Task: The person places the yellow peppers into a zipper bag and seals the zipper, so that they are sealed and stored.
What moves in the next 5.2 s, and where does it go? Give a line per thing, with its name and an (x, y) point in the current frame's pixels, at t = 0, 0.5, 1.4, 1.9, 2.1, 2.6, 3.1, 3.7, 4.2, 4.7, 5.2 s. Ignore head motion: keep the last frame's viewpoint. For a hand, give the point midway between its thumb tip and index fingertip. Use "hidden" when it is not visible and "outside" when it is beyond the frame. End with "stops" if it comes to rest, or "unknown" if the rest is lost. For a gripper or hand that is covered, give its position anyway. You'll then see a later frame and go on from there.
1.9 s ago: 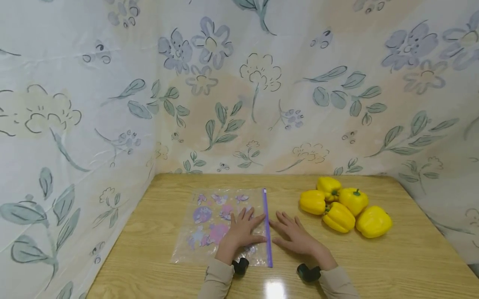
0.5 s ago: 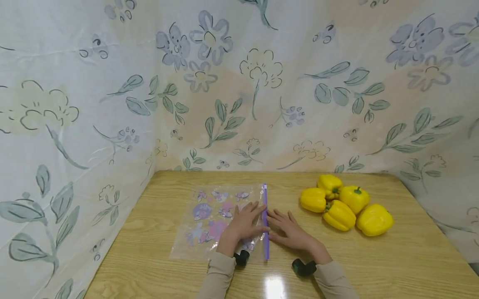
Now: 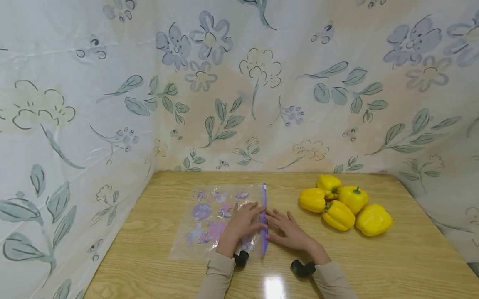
left hand: (268, 218) (268, 216) (267, 208) (266, 208) (265, 208) (266, 209) (263, 208) (263, 208) stops
right hand: (268, 227) (268, 225) (268, 224) (268, 224) (268, 224) (269, 226) (267, 225) (267, 225) (271, 223) (281, 211) (295, 202)

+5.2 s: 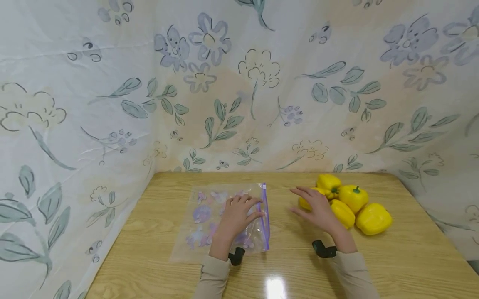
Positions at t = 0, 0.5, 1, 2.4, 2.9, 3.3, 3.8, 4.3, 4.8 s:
yellow bell pepper: (311, 199) (311, 199) (311, 199) (299, 199) (289, 205) (284, 209) (279, 216) (274, 222) (271, 225)
right hand: (294, 200) (304, 196) (310, 197) (300, 196) (289, 202) (284, 207) (278, 213) (272, 219) (269, 221)

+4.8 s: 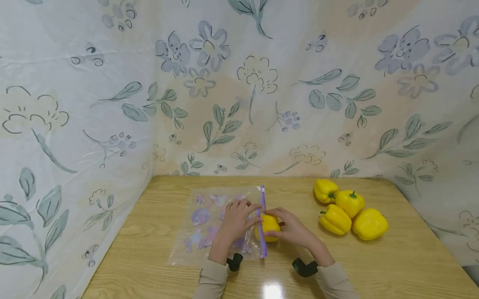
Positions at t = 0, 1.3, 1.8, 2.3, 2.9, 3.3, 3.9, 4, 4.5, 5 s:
yellow bell pepper: (267, 228) (263, 231) (259, 232) (255, 234) (251, 235) stops
right hand: (266, 225) (273, 227) (270, 228) (267, 230) (264, 232) (263, 233) (271, 228) (273, 226) (282, 221) (294, 212)

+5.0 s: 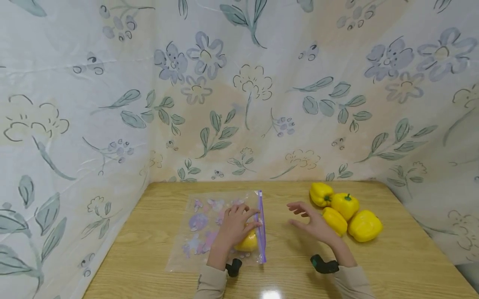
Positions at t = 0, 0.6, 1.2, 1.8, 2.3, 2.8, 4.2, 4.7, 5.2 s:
yellow bell pepper: (365, 226) (365, 226) (365, 226) (365, 226) (365, 226) (366, 227) (367, 231) (372, 225) (369, 214)
right hand: (291, 214) (307, 211) (327, 217) (350, 216) (364, 215) (365, 218) (369, 223) (377, 217) (374, 207)

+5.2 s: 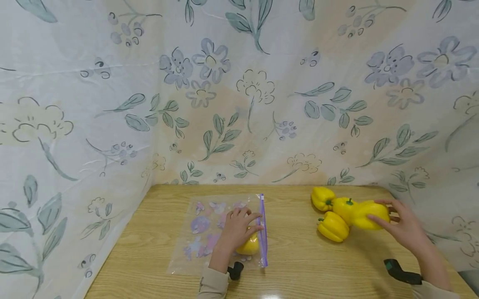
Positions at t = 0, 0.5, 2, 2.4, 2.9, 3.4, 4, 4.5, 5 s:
yellow bell pepper: (370, 215) (351, 209) (299, 210) (290, 212) (281, 215) (274, 216) (271, 216) (269, 217) (267, 218)
right hand: (376, 210) (358, 205) (303, 207) (293, 208) (283, 210) (275, 211) (274, 211) (274, 215) (275, 220)

